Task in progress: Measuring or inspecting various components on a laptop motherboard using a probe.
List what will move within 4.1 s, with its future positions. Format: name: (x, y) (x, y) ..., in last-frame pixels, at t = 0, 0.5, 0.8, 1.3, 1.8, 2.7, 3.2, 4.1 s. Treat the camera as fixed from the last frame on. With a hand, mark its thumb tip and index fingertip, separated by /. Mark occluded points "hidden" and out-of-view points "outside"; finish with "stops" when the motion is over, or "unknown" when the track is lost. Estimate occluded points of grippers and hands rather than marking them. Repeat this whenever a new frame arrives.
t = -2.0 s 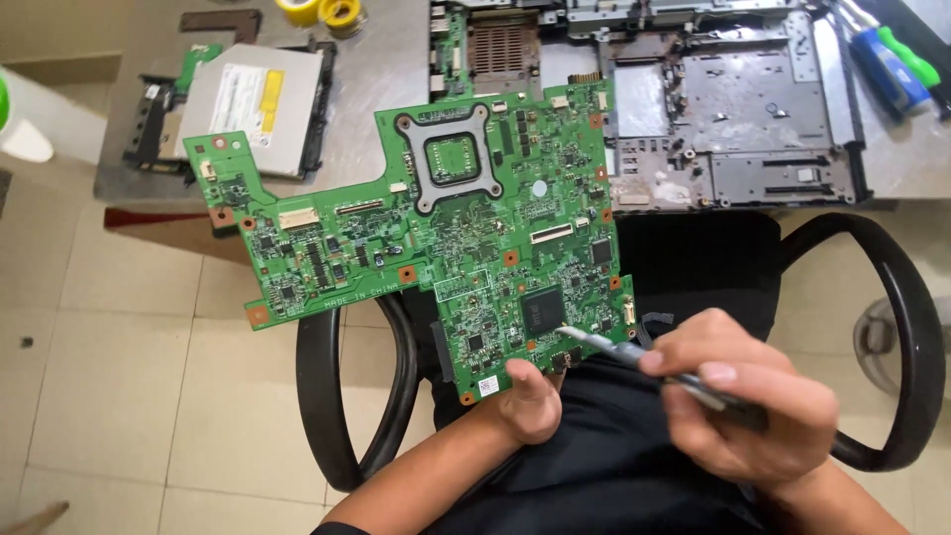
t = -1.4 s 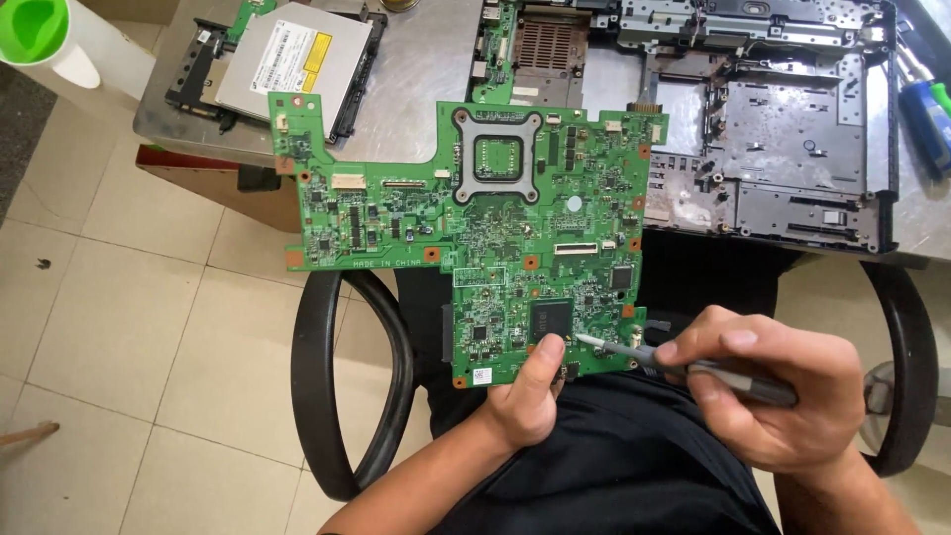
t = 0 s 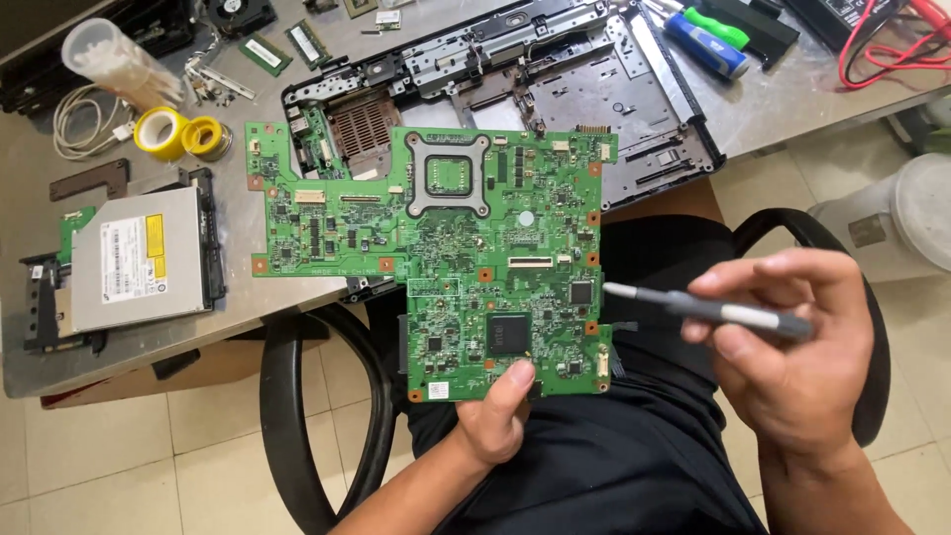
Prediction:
green laptop motherboard: (450, 247) (446, 245) (455, 243) (460, 255) (470, 250) (446, 247) (475, 245) (456, 256)
gray pen-shaped probe tool: (709, 309) (695, 250) (707, 238) (714, 240) (713, 236) (698, 242) (731, 229) (693, 251)
left hand: (527, 372)/(531, 356) (532, 369)/(527, 383) (531, 358)/(525, 372) (538, 364)/(539, 362) (545, 361)/(539, 340) (522, 357)/(506, 330) (549, 354)/(543, 342) (532, 368)/(531, 371)
right hand: (721, 329)/(768, 268) (735, 228)/(737, 194) (722, 228)/(766, 178) (719, 234)/(764, 159) (717, 233)/(760, 160) (703, 235)/(749, 178) (732, 219)/(782, 156) (705, 243)/(748, 194)

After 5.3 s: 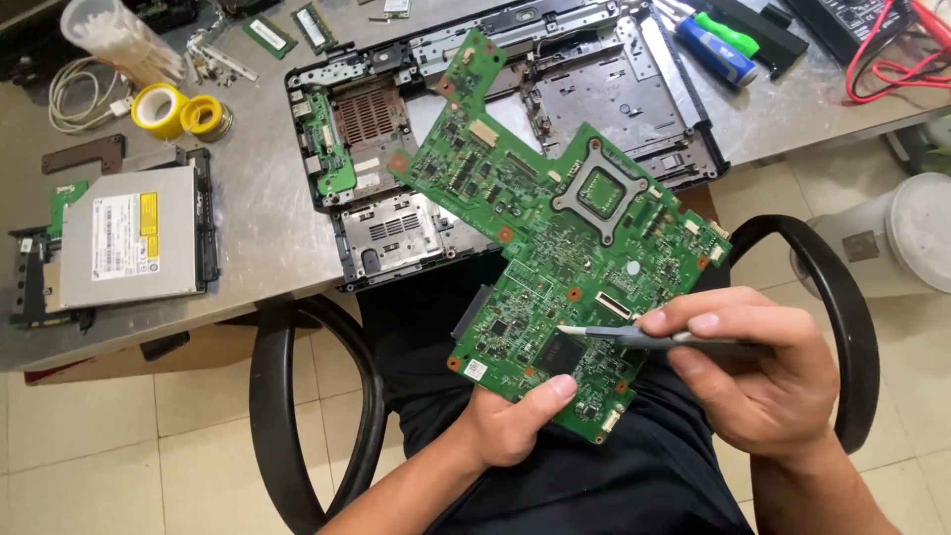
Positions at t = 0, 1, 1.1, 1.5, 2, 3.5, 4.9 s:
green laptop motherboard: (562, 253) (553, 287) (557, 289) (583, 295) (588, 294) (558, 275) (532, 275)
gray pen-shaped probe tool: (664, 339) (603, 344) (606, 348) (625, 335) (651, 327) (673, 305) (668, 324)
left hand: (563, 381)/(567, 332) (542, 406)/(539, 354) (546, 410)/(544, 359) (560, 410)/(567, 380) (564, 412)/(573, 372) (555, 402)/(559, 357) (538, 397)/(538, 358)
right hand: (684, 352)/(712, 327) (620, 351)/(646, 321) (620, 356)/(636, 322) (637, 342)/(663, 315) (659, 324)/(688, 293) (683, 306)/(725, 283) (681, 327)/(725, 296)

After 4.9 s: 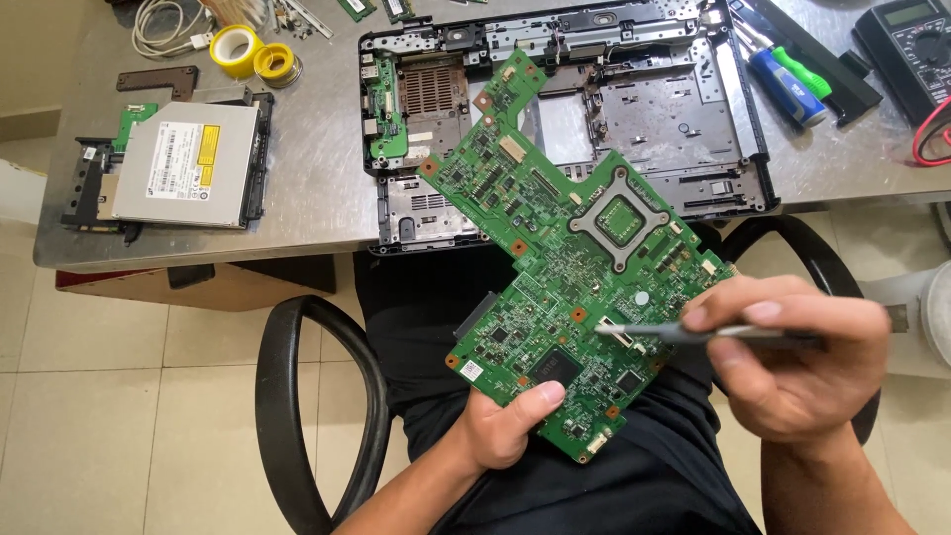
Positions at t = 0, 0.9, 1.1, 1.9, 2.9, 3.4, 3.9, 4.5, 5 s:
green laptop motherboard: (572, 267) (558, 264) (555, 262) (539, 261) (786, 230) (651, 245) (467, 149) (481, 164) (530, 196)
gray pen-shaped probe tool: (709, 333) (724, 321) (716, 313) (763, 270) (757, 371) (769, 306) (777, 259) (786, 221) (746, 178)
left hand: (555, 386)/(562, 350) (544, 385)/(550, 352) (544, 384)/(549, 356) (537, 382)/(540, 356) (640, 365)/(740, 308) (510, 308)/(533, 253) (452, 262)/(425, 217) (482, 285)/(468, 238) (504, 306)/(496, 269)
right hand: (721, 339)/(775, 315) (741, 316)/(788, 314) (734, 319)/(780, 310) (779, 274)/(836, 271) (725, 404)/(658, 269) (686, 274)/(727, 301) (805, 220)/(779, 182) (830, 177)/(801, 125) (779, 172)/(787, 132)

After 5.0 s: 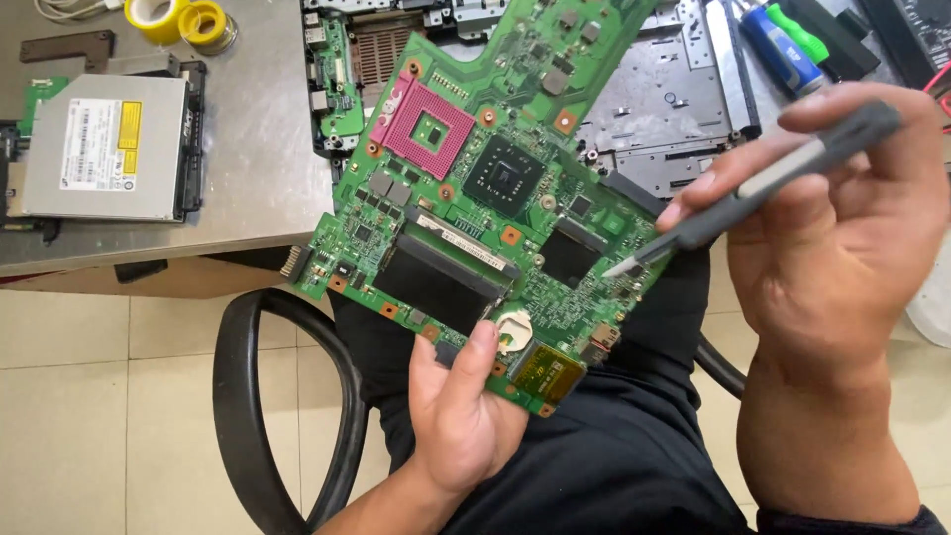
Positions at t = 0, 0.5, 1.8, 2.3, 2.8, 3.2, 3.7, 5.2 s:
gray pen-shaped probe tool: (755, 190) (740, 268) (711, 292) (693, 292) (695, 315) (708, 333) (741, 310) (661, 368)
left hand: (482, 327)/(471, 283) (496, 349)/(460, 359) (506, 356)/(474, 373) (508, 354)/(485, 365) (503, 339)/(477, 361) (507, 343)/(478, 353) (496, 343)/(479, 357) (458, 337)/(446, 282)
right hand: (799, 192)/(802, 133) (805, 260)/(717, 256) (777, 334)/(736, 274) (762, 322)/(753, 269) (753, 356)/(708, 303) (735, 341)/(670, 321) (801, 376)/(743, 311) (673, 421)/(709, 430)

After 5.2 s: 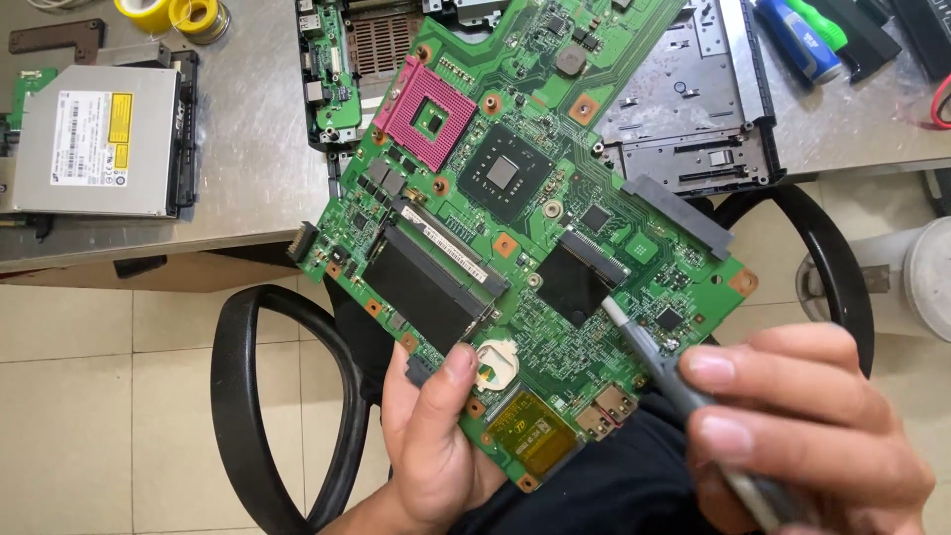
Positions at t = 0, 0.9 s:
gray pen-shaped probe tool: (691, 404) (769, 386)
left hand: (458, 355)/(447, 292) (478, 355)/(463, 306)
right hand: (704, 466)/(753, 486) (790, 388)/(831, 413)

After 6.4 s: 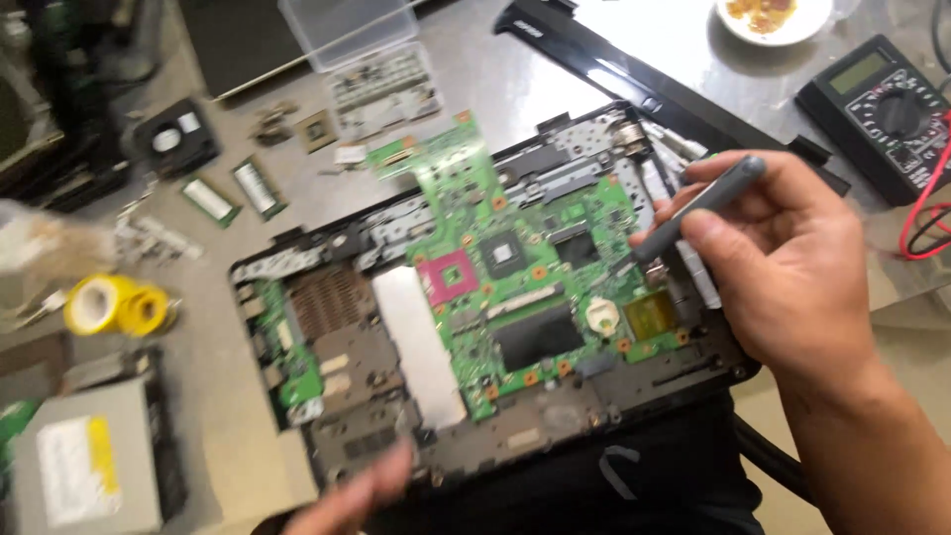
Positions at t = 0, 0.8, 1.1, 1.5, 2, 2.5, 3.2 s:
green laptop motherboard: (513, 267) outside outside outside outside outside outside
gray pen-shaped probe tool: (695, 211) outside outside outside outside outside outside
left hand: outside/(368, 463) outside outside outside outside outside outside
right hand: (688, 215)/(692, 178) outside/(876, 529) outside outside outside outside outside

